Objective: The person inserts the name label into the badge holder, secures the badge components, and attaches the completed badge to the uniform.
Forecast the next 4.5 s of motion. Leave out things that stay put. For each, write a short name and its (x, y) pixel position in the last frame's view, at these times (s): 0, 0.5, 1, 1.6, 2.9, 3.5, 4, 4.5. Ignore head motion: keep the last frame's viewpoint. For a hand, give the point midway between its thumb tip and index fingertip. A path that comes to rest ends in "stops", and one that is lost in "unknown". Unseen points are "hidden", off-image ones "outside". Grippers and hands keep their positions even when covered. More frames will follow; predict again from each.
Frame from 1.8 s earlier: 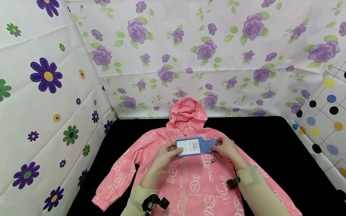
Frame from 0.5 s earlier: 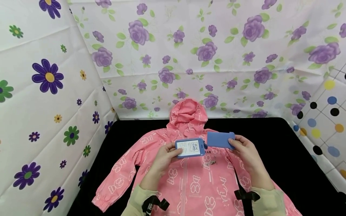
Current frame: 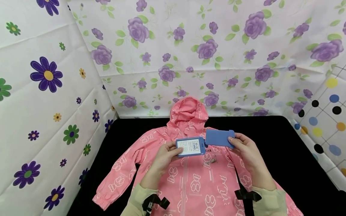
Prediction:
blue badge holder with ID card: (190, 147) (189, 147) (190, 147) (190, 148) (190, 149) (193, 150) (195, 151) (196, 151)
blue badge back cover: (220, 138) (214, 144) (213, 145) (213, 146) (209, 148) (203, 149) (200, 151) (198, 151)
right hand: (226, 137) (221, 140) (219, 141) (218, 141) (214, 145) (208, 147) (205, 148) (203, 148)

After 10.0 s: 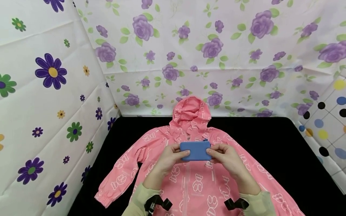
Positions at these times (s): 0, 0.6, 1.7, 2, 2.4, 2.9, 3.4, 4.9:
right hand: (205, 150) (206, 149) (217, 147) (215, 153) (213, 157) (213, 156) (213, 157) (215, 155)

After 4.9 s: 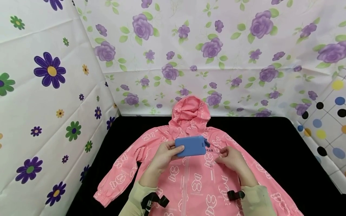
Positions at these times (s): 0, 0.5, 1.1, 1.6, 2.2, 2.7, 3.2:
metal badge clip with clear strap: (216, 160) (217, 158) (218, 155) (220, 148) (220, 143) (219, 143) (216, 145)
right hand: (215, 155) (216, 151) (217, 150) (219, 144) (221, 139) (220, 139) (216, 140)

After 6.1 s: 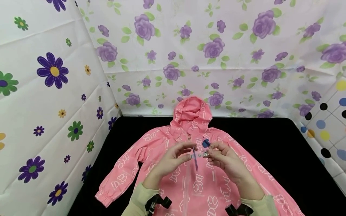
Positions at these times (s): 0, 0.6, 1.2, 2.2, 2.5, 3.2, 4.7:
blue badge holder with ID card: (195, 160) (188, 169) (185, 169) (186, 166) (187, 166) (188, 169) (188, 171)
blue badge back cover: (195, 160) (188, 169) (185, 171) (187, 167) (188, 167) (189, 171) (189, 172)
metal badge clip with clear strap: (205, 155) (202, 157) (201, 159) (198, 150) (198, 151) (201, 156) (202, 158)
left hand: (191, 149) (190, 158) (192, 160) (191, 154) (191, 155) (194, 159) (195, 162)

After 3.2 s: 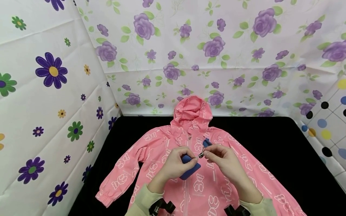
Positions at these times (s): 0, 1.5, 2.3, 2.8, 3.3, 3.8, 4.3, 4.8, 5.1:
blue badge holder with ID card: (189, 169) (188, 170) (187, 170) (188, 170) (191, 171) (196, 171) (195, 167) (193, 169) (196, 169)
metal badge clip with clear strap: (201, 155) (203, 158) (204, 158) (205, 155) (204, 150) (203, 148) (203, 148) (201, 152) (198, 154)
left hand: (194, 159) (195, 162) (193, 155) (195, 157) (192, 155) (192, 155) (190, 155) (192, 156) (191, 151)
right hand: (202, 150) (203, 151) (205, 151) (206, 148) (207, 143) (207, 142) (207, 144) (205, 146) (202, 147)

